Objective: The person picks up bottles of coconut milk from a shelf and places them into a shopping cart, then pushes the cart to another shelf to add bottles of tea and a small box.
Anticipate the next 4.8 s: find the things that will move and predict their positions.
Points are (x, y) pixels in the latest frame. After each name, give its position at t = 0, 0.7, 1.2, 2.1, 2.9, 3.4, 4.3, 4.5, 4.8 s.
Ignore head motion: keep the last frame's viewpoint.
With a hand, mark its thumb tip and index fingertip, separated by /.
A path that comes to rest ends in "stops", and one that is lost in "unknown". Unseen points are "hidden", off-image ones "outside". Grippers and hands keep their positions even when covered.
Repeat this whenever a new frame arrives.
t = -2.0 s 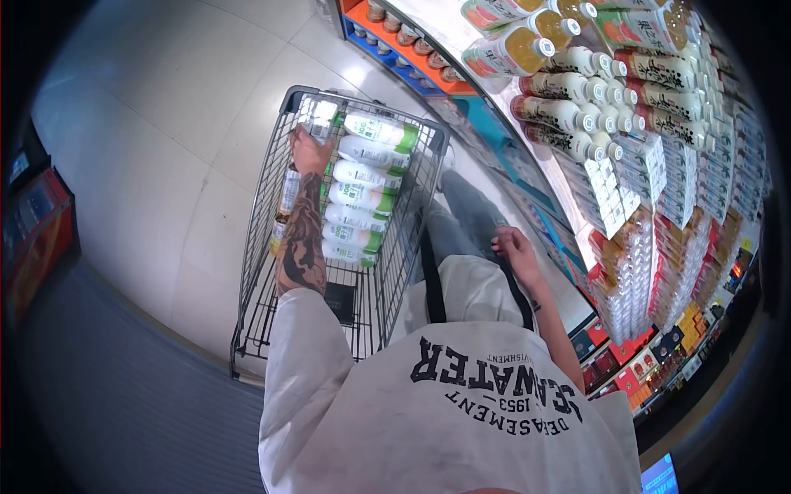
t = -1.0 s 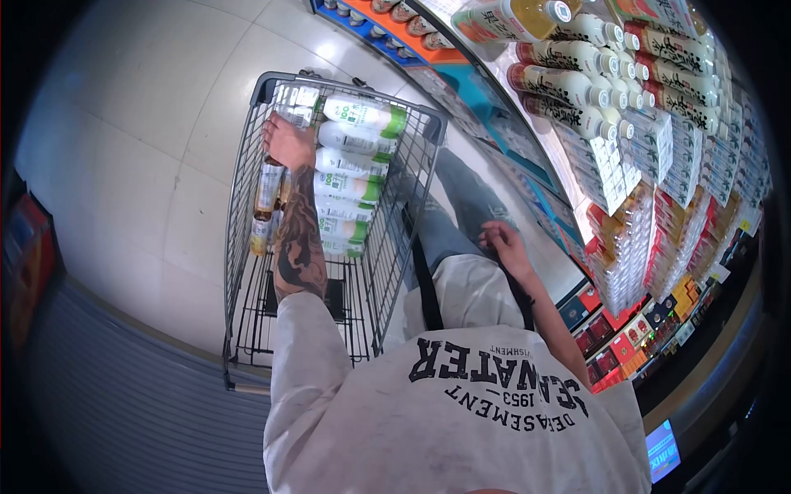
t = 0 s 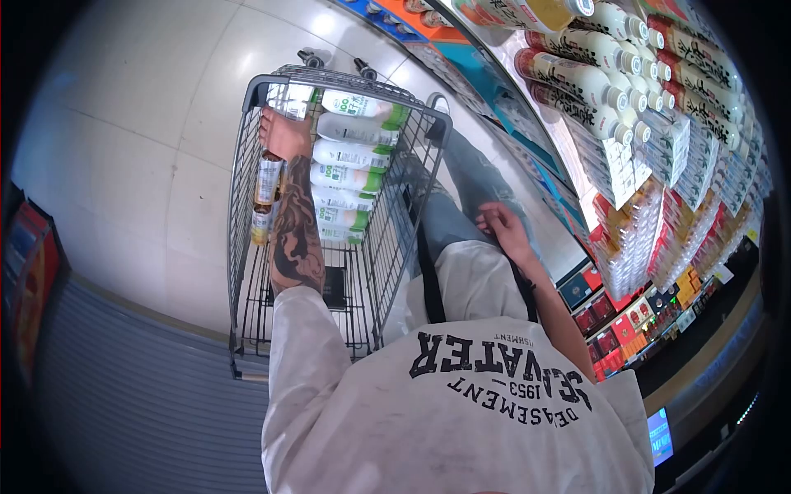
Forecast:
white drink carton multipacks: (289, 105) (296, 117) (329, 209) (619, 219) (656, 178) stops
wire shopping cart: (330, 220) (330, 220) (330, 220) (330, 220) (330, 220) (330, 220) (330, 220) (330, 220) (286, 261)
left hand: (306, 116)/(264, 109) (304, 127)/(273, 118) (338, 233)/(308, 219) (638, 265)/(657, 221) (670, 209)/(689, 204) (636, 234)/(657, 223) (389, 288)/(383, 277) (391, 284)/(382, 274) (376, 265)/(368, 260)
right hand: (489, 212)/(481, 208) (483, 208)/(475, 205) (457, 210)/(445, 188) (646, 236)/(628, 209) (663, 220)/(654, 195) (655, 212)/(645, 190) (530, 226)/(506, 217) (457, 250)/(445, 229) (401, 227)/(379, 211)

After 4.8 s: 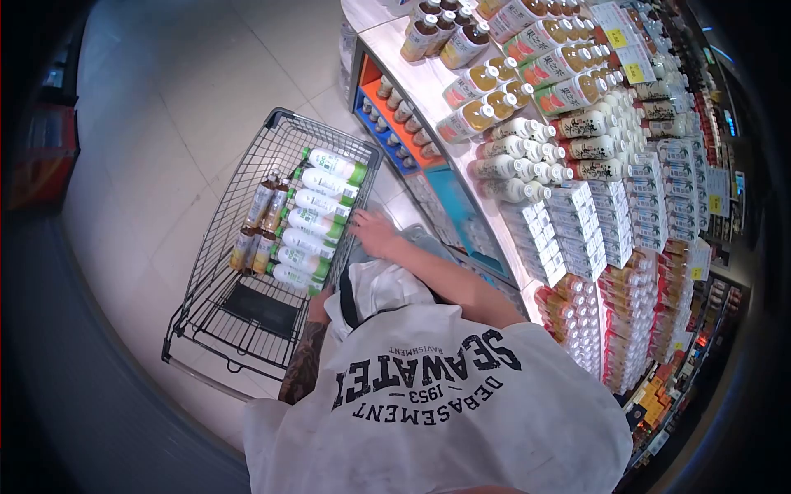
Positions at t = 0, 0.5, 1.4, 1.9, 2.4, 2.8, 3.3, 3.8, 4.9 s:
wire shopping cart: (277, 249) (271, 214) (268, 171) (273, 139) (272, 134) (249, 139) stops
brown tea bottle with white cap: hidden hidden hidden (265, 134) (267, 117) (273, 99) (330, 26) (385, 30) (411, 29)
left hand: (336, 296)/(331, 292) (332, 265)/(325, 264) (289, 191)/(281, 183) (265, 123)/(257, 113) (275, 110)/(270, 104) (271, 87)/(269, 87) outside (363, 35)/(371, 21) (253, 127)/(248, 125)
right hand: (362, 242)/(352, 228) (351, 198)/(344, 188) (342, 151)/(340, 148) (332, 132)/(330, 124) (323, 121)/(321, 115) (311, 85)/(314, 71) (312, 39)/(333, 22) (397, 4)/(406, 2) (403, 6)/(422, 3)

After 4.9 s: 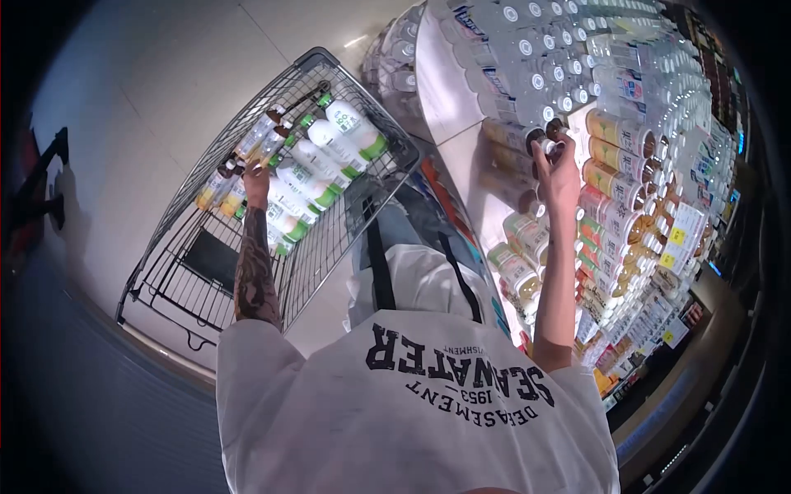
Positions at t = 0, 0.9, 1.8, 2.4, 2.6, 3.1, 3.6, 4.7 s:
brown tea bottle with white cap: (267, 146) (265, 140) (484, 179) (512, 171) (503, 171) stops
brown tea bottle with white cap: (214, 188) (214, 188) (214, 188) (214, 188) (214, 188) (217, 185) (216, 186) (412, 199)
left hand: (267, 167)/(259, 158) (282, 131)/(282, 128) (503, 193)/(518, 189) (524, 195)/(548, 191) (460, 170)/(477, 149) (242, 172)/(228, 165) (237, 171)/(238, 164) (419, 195)/(410, 184)
right hand: (538, 144)/(557, 140) (447, 238)/(448, 229) (445, 238)/(447, 222) (451, 249)/(449, 239) (469, 272)/(467, 266) (466, 267)/(467, 265) (453, 262)/(451, 260) (435, 233)/(442, 215)

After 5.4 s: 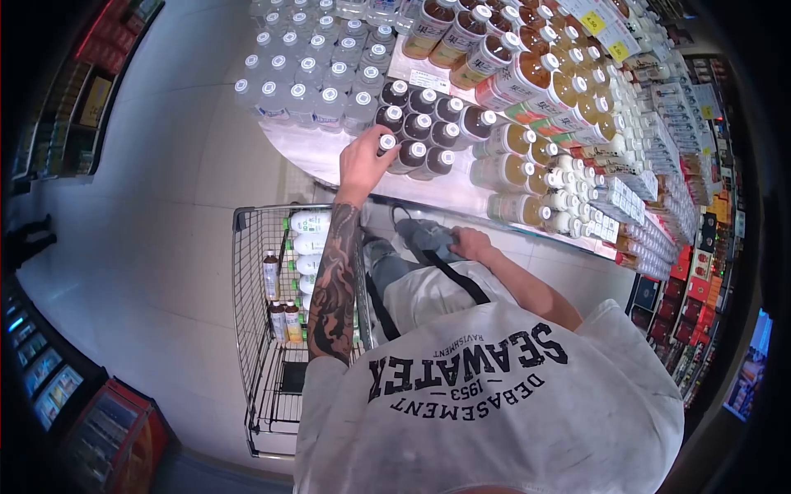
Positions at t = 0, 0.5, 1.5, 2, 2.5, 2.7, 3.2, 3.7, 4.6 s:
brown tea bottle with white cap: (271, 277) (271, 277) (269, 280) (272, 283) (300, 288) (357, 251) (396, 181) (377, 180) hidden
left hand: (397, 147)/(388, 135) (389, 175)/(360, 144) (283, 257)/(267, 257) (282, 259)/(273, 264) (310, 288)/(305, 284) (371, 263)/(365, 253) (405, 185)/(404, 180) (398, 177)/(396, 161) (298, 319)/(291, 314)
right hand: (449, 249)/(450, 233) (443, 248)/(447, 234) (434, 255)/(440, 242) (447, 253)/(452, 237) (431, 248)/(432, 235) (405, 251)/(400, 241) (398, 202)/(387, 205) (376, 191)/(366, 200) (462, 279)/(457, 280)

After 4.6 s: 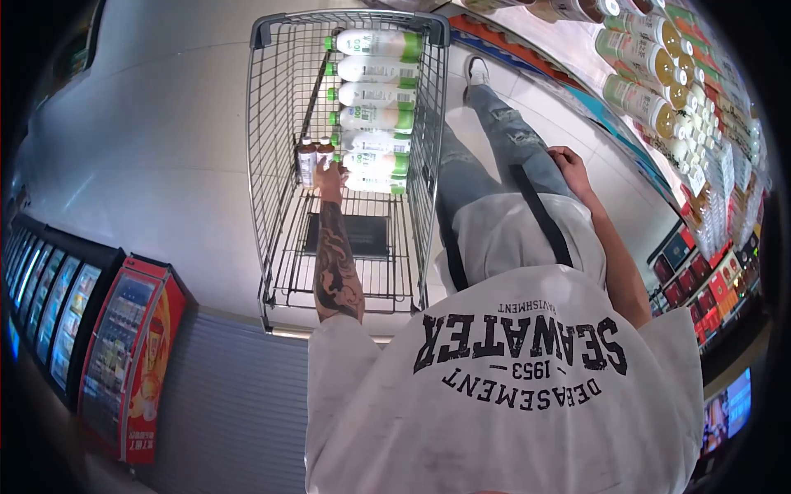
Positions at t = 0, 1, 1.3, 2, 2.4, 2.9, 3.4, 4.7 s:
brown tea bottle with white cap: (325, 161) (324, 166) (319, 184) (571, 53) (538, 14) (544, 11) (537, 5) (537, 5)
brown tea bottle with white cap: (307, 163) (307, 163) (307, 163) (307, 163) (307, 163) (307, 163) (309, 163) (370, 164)
left hand: (334, 161)/(325, 155) (320, 148)/(324, 152) (323, 189)/(319, 188) (602, 62)/(591, 45) (584, 33)/outside (365, 172)/(350, 159) (324, 173)/(308, 168) (385, 193)/(366, 199)
right hand: (554, 153)/(547, 152) (553, 183)/(549, 181) (542, 161)/(536, 158) (526, 58)/(516, 62) (522, 26)/(514, 38) (538, 24)/(550, 21) (530, 28)/(531, 24) (581, 206)/(572, 196)

